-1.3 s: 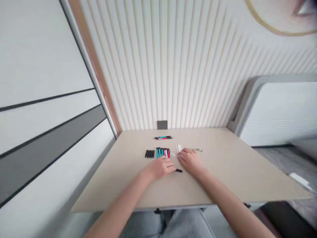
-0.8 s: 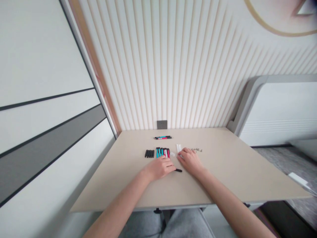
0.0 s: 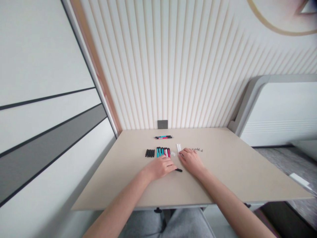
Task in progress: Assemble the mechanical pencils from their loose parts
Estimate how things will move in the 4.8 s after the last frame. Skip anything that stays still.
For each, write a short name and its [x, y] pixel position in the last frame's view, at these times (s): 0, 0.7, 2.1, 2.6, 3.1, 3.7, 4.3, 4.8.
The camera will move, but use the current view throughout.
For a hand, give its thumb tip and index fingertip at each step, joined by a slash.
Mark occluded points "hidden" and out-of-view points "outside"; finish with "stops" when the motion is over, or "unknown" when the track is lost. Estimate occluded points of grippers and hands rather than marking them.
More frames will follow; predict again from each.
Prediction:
black pencil grip: [179, 170] [175, 160] [177, 152] [178, 152] [185, 145] [167, 151] [153, 150] [151, 154]
left hand: [174, 169]/[176, 169] [169, 160]/[174, 158] [166, 156]/[169, 154] [150, 145]/[152, 145] [146, 147]/[148, 147] [145, 149]/[146, 149] [145, 150]/[146, 150] [158, 153]/[157, 153]
right hand: [180, 155]/[180, 155] [177, 156]/[174, 156] [180, 154]/[177, 152] [181, 153]/[178, 151] [187, 147]/[185, 144] [170, 148]/[168, 148] [154, 150]/[154, 148] [157, 151]/[155, 152]

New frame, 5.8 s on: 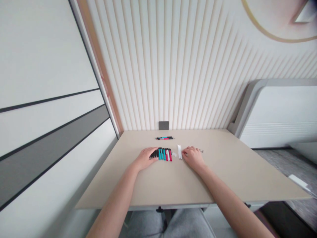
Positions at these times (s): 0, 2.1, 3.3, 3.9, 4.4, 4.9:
pink mechanical pencil barrel: [164, 139] [164, 141] [167, 152] stops
black pencil grip with white inner tube: hidden [171, 141] [177, 152] stops
left hand: [157, 159]/[160, 149] [156, 159]/[159, 152] [161, 153]/[162, 152] stops
right hand: [185, 153]/[183, 155] [172, 141]/[172, 137] [182, 149]/[182, 157] [181, 150]/[181, 157] [183, 149]/[181, 155] [183, 149]/[180, 152]

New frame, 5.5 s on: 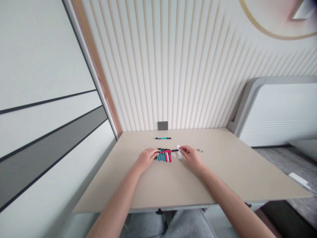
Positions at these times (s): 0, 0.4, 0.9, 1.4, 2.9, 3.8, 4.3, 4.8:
small metal pencil tip: [180, 149] [195, 143] [199, 151] [198, 152] [200, 153] stops
left hand: [158, 153]/[160, 152] [158, 154]/[161, 153] [159, 154]/[161, 153] [159, 154]/[161, 153] [161, 157]/[162, 159] [162, 156]/[161, 157] [161, 155]/[160, 159] [161, 156]/[162, 155]
right hand: [181, 151]/[179, 150] [197, 145]/[194, 144] [201, 153]/[199, 153] [201, 153]/[199, 151] [178, 156]/[177, 158] [181, 154]/[181, 161] [180, 155]/[178, 155] [182, 152]/[182, 160]

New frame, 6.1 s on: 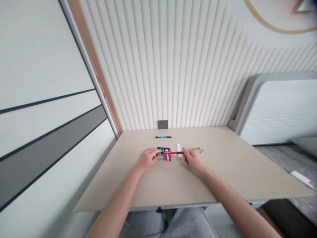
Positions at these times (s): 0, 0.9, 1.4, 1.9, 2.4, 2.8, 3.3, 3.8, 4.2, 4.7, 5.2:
pink mechanical pencil barrel: [169, 153] [168, 154] [168, 153] [168, 154] [168, 155] [169, 154] [168, 154] [168, 152] [167, 146] [166, 149] [167, 148]
black pencil grip with white inner tube: [180, 153] [177, 155] [178, 154] [178, 154] [178, 157] [178, 154] [177, 155] [177, 153] [177, 146] [175, 150] [177, 148]
left hand: [162, 157]/[162, 153] [160, 155]/[163, 154] [160, 154]/[163, 151] [161, 155]/[162, 154] [162, 156]/[164, 153] [162, 155]/[164, 153] [162, 155]/[164, 154] [159, 153]/[162, 151] [161, 147]/[163, 146] [158, 149]/[161, 146] [157, 148]/[160, 146]
right hand: [183, 148]/[186, 162] [180, 155]/[181, 162] [181, 151]/[181, 163] [180, 154]/[179, 158] [179, 154]/[178, 163] [178, 155]/[176, 155] [180, 152]/[180, 162] [180, 153]/[175, 155] [178, 143]/[179, 154] [177, 149]/[172, 148] [179, 148]/[177, 154]

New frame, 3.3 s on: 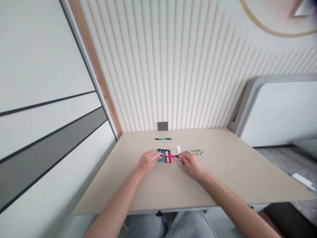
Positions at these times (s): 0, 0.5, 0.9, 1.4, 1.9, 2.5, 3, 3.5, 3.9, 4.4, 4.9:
pink mechanical pencil barrel: [168, 156] [168, 154] [167, 148] [166, 151] [167, 150] [167, 151] [167, 151] [166, 153] [166, 153] [166, 153] [165, 157]
black pencil grip with white inner tube: [177, 157] [177, 155] [177, 148] [174, 152] [177, 150] [177, 150] [177, 151] [176, 152] [175, 152] [176, 152] [174, 157]
left hand: [162, 157]/[163, 156] [159, 155]/[162, 153] [161, 149]/[163, 148] [157, 151]/[161, 148] [157, 150]/[159, 148] [157, 152]/[159, 150] [158, 150]/[159, 150] [160, 153]/[162, 152] [160, 155]/[162, 151] [160, 154]/[162, 151] [162, 158]/[162, 159]
right hand: [180, 154]/[180, 164] [179, 155]/[174, 158] [177, 145]/[179, 156] [177, 151]/[172, 150] [179, 150]/[177, 156] [179, 149]/[179, 159] [180, 149]/[180, 160] [178, 151]/[179, 162] [177, 149]/[181, 162] [178, 151]/[181, 163] [176, 152]/[180, 166]

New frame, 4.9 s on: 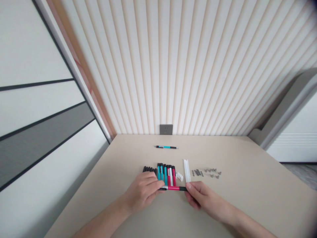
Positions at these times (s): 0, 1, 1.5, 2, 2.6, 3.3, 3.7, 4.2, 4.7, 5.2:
pink mechanical pencil barrel: [169, 188] [168, 184] [168, 185] [169, 187] [167, 184] [158, 193] [161, 199] [140, 173] [132, 166] [133, 164]
black pencil grip with white inner tube: [183, 189] [183, 183] [183, 185] [185, 188] [189, 188] [186, 198] [182, 201] [183, 201] [188, 201] [188, 201]
left hand: [164, 191]/[164, 189] [163, 187]/[164, 186] [164, 187]/[164, 187] [164, 190]/[165, 189] [163, 186]/[165, 185] [158, 194]/[151, 199] [163, 202]/[154, 206] [140, 175]/[138, 181] [132, 167]/[135, 162] [134, 166]/[135, 163]
right hand: [186, 182]/[191, 205] [186, 183]/[183, 185] [184, 187]/[180, 189] [182, 192]/[177, 191] [184, 187]/[182, 192] [183, 199]/[182, 198] [175, 203]/[170, 194] [177, 200]/[170, 196] [187, 180]/[183, 179] [191, 177]/[186, 176]

